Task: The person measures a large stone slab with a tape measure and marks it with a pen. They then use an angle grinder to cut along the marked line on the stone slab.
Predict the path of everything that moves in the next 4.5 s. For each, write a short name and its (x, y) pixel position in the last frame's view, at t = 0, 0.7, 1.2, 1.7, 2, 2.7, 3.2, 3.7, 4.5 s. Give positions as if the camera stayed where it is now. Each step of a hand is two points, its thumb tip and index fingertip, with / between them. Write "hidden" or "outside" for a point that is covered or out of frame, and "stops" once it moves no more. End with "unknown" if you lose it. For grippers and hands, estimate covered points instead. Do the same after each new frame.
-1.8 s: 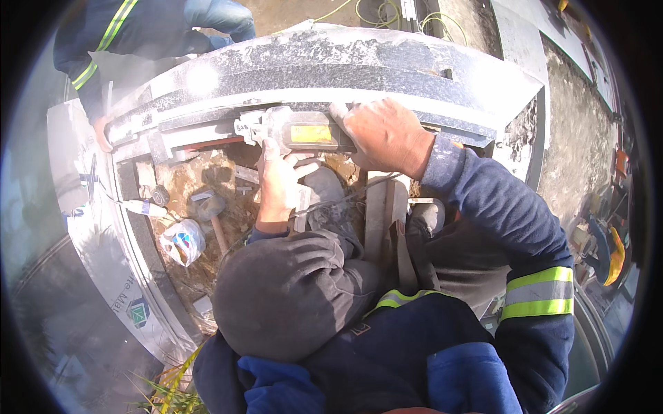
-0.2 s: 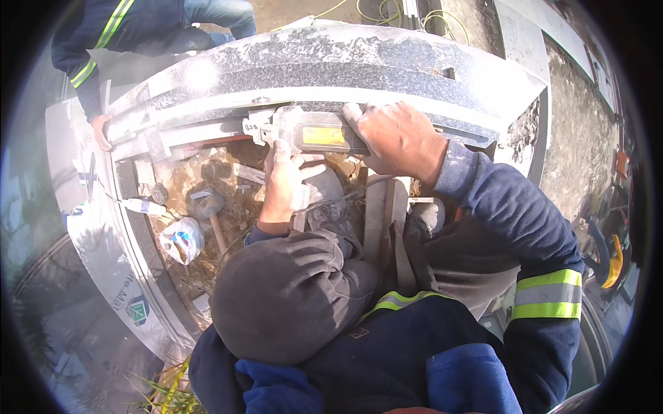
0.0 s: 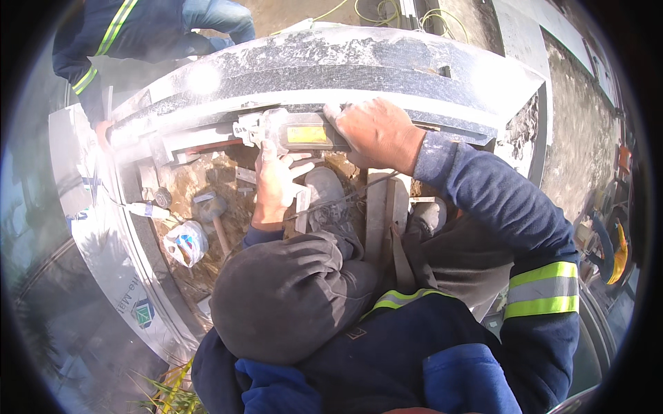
angle grinder with yellow label: (293, 130) (289, 130) (304, 133) (323, 134) (302, 129) (305, 129) (317, 132) (335, 135) (340, 133)
left hand: (262, 142)/(281, 137) (260, 139)/(279, 141) (271, 144)/(294, 138) (287, 145)/(303, 130) (272, 140)/(295, 137) (276, 139)/(295, 134) (286, 141)/(304, 133) (300, 145)/(314, 132) (306, 141)/(320, 134)
right hand: (353, 144)/(338, 116) (352, 141)/(340, 122) (365, 143)/(351, 114) (380, 151)/(366, 114) (361, 145)/(344, 111) (365, 145)/(351, 112) (376, 146)/(359, 110) (396, 146)/(382, 119) (398, 148)/(387, 119)

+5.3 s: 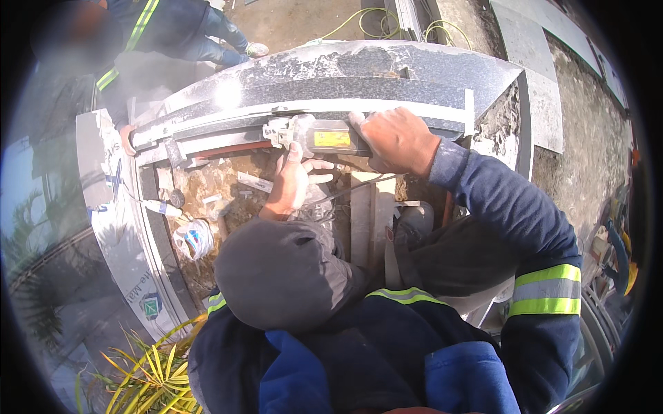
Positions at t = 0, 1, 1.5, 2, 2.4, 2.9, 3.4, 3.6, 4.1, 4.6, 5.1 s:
angle grinder with yellow label: (319, 135) (317, 132) (311, 129) (315, 123) (319, 125) (286, 31) (333, 60) (339, 95) (335, 132) (329, 134) (330, 136)
left hand: (291, 141)/(311, 138) (291, 138)/(305, 128) (291, 133)/(304, 131) (297, 135)/(306, 134) (293, 135)/(299, 127) (132, 168)/(147, 132) (221, 135)/(209, 132) (222, 126)/(203, 114) (206, 133)/(200, 110) (202, 134)/(200, 103) (201, 133)/(199, 102)
right hand: (376, 148)/(363, 122) (369, 144)/(356, 118) (358, 143)/(346, 112) (365, 147)/(354, 110) (366, 147)/(355, 111) (334, 84)/(339, 53) (379, 104)/(376, 63) (388, 129)/(381, 88) (388, 150)/(370, 113) (380, 156)/(365, 117) (379, 162)/(368, 117)

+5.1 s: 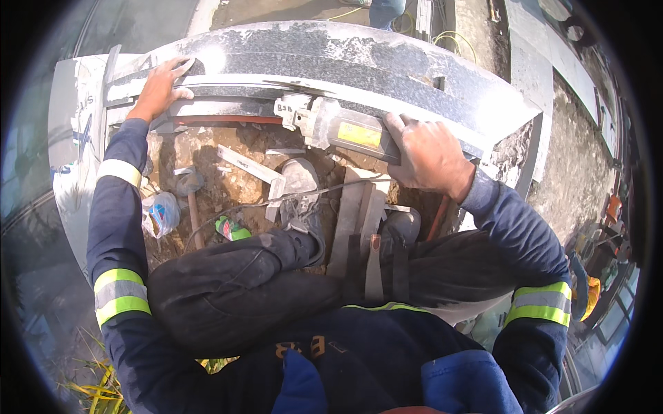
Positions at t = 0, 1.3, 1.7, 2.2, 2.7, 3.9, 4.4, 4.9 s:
angle grinder with yellow label: (343, 127) (339, 125) (326, 123) (351, 132) (332, 124) (340, 126) (340, 128) (337, 123)
left hand: (185, 95)/(192, 60) (181, 97)/(187, 61) (180, 96)/(183, 61) (180, 97)/(182, 62) (181, 96)/(184, 61) (181, 97)/(182, 63) (161, 99)/(169, 69) (162, 100)/(168, 70)
right hand: (391, 167)/(390, 117) (393, 157)/(387, 118) (379, 150)/(373, 116) (405, 161)/(396, 120) (390, 154)/(381, 115) (400, 155)/(386, 116) (396, 156)/(392, 135) (386, 154)/(384, 129)

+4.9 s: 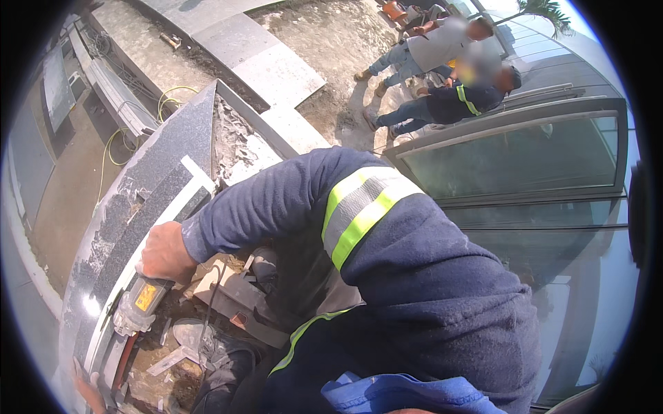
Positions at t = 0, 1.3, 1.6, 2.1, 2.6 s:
angle grinder with yellow label: (140, 302) (149, 291) (155, 286) (148, 293) (158, 280)
right hand: (177, 276)/(159, 266) (182, 258)/(158, 254) (191, 257)/(160, 246) (185, 262)/(155, 253) (196, 254)/(162, 243)

